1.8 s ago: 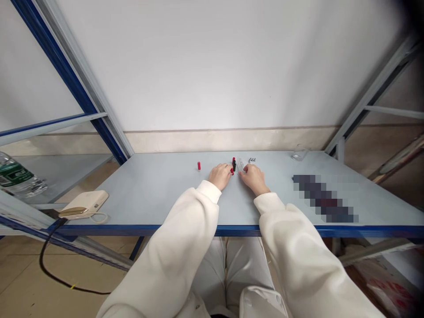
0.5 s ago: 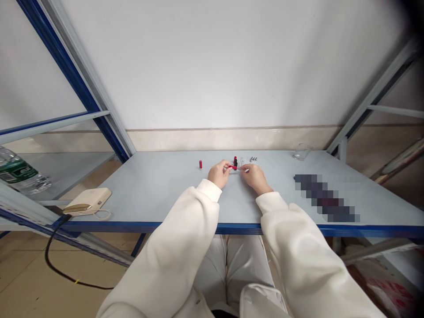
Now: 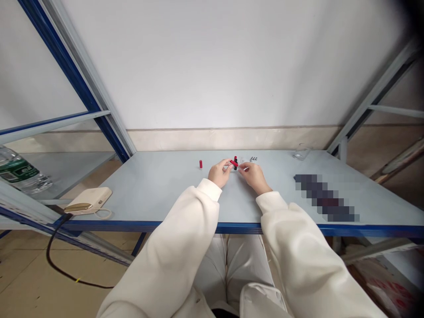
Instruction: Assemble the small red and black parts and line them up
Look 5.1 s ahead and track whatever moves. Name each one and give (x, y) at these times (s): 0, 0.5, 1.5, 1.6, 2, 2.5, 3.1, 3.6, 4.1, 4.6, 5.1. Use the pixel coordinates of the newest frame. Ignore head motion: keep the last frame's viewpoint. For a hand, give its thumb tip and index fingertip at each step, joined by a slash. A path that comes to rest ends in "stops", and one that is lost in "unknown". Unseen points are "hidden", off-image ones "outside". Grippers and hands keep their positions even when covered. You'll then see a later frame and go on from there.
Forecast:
small red cylindrical part: (234, 163) (239, 164) (205, 164) stops
small black cylindrical part: (235, 168) (235, 168) (235, 168) (235, 168) (232, 167) (229, 165) (225, 164) (227, 165) (228, 164) (230, 161) (233, 163)
left hand: (231, 167)/(233, 162) (226, 166)/(231, 157) (193, 161)/(191, 159) (194, 162)/(192, 159) (198, 159)/(199, 155) (234, 171)/(239, 163) (222, 166)/(221, 165) (224, 166)/(223, 164) (225, 166)/(225, 164) (227, 174)/(228, 156) (228, 174)/(232, 159)
right hand: (240, 170)/(238, 168) (238, 169)/(238, 169) (205, 170)/(207, 170) (205, 170)/(207, 171) (223, 165)/(224, 167) (242, 168)/(245, 169) (241, 168)/(242, 168) (236, 171)/(234, 170) (236, 171)/(235, 170) (236, 169)/(235, 164) (235, 168)/(233, 167)

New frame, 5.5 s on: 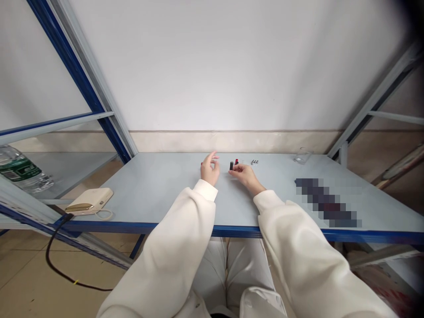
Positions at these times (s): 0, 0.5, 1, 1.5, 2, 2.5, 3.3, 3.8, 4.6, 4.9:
small black cylindrical part: (231, 166) (212, 165) stops
small black cylindrical part: (236, 165) (236, 165) (236, 165) (236, 165) (233, 167) (229, 168) (228, 171) (229, 168) stops
left hand: (216, 163)/(217, 153) (200, 162)/(197, 158) (201, 162)/(198, 158) (225, 166)/(229, 161) (236, 167)/(238, 166) (226, 169)/(227, 166) (223, 170)/(227, 168) (224, 169)/(226, 167) stops
right hand: (230, 172)/(231, 171) (213, 171)/(215, 171) (212, 172)/(212, 173) (242, 171)/(244, 171) (243, 168)/(245, 167) (241, 166)/(243, 166) (242, 168)/(241, 168) (238, 172)/(234, 169) (235, 172)/(231, 169) (234, 172)/(230, 169)

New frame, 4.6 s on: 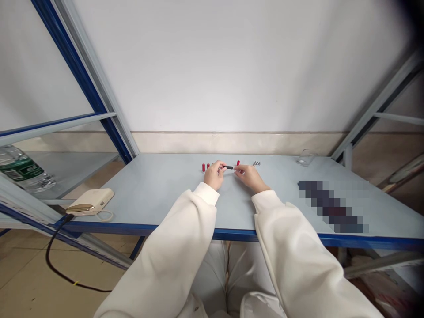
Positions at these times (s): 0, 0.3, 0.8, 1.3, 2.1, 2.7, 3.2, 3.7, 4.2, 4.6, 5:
small black cylindrical part: (229, 168) (229, 167) (229, 168) (227, 168) (231, 171) (231, 172) (231, 172) (222, 166) stops
left hand: (224, 169)/(226, 167) (223, 169)/(226, 166) (222, 169)/(225, 166) (221, 170)/(224, 168) (226, 173)/(228, 170) (226, 174)/(229, 171) (227, 173)/(229, 170) (210, 156)/(209, 161) (214, 159)/(213, 162) (231, 177)/(232, 180) (231, 178)/(232, 180)
right hand: (237, 173)/(233, 171) (236, 173)/(232, 171) (237, 172)/(233, 170) (237, 173)/(233, 171) (234, 174)/(230, 168) (232, 174)/(228, 169) (231, 174)/(228, 172) (221, 171)/(223, 171) (219, 174)/(221, 175) (241, 169)/(244, 170) (237, 169)/(240, 168)

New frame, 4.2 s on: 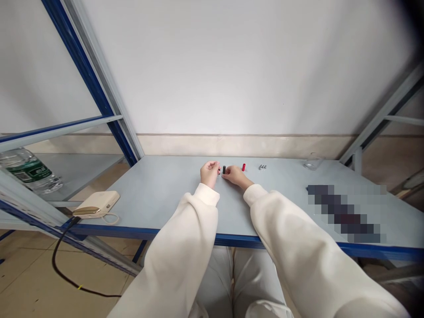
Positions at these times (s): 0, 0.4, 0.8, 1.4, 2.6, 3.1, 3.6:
small red cylindrical part: (244, 167) (244, 167) (244, 166) (240, 175) (238, 168) (241, 169) (235, 170)
left hand: (220, 162)/(219, 165) (237, 181)/(239, 184) (237, 181)/(239, 183) (237, 180)/(239, 173) (232, 169)/(232, 165) (235, 178)/(238, 163) (219, 170)/(223, 166)
right hand: (225, 177)/(226, 178) (246, 172)/(250, 173) (242, 172)/(246, 171) (240, 179)/(243, 182) (242, 173)/(239, 172) (241, 174)/(239, 172) (232, 177)/(235, 178)

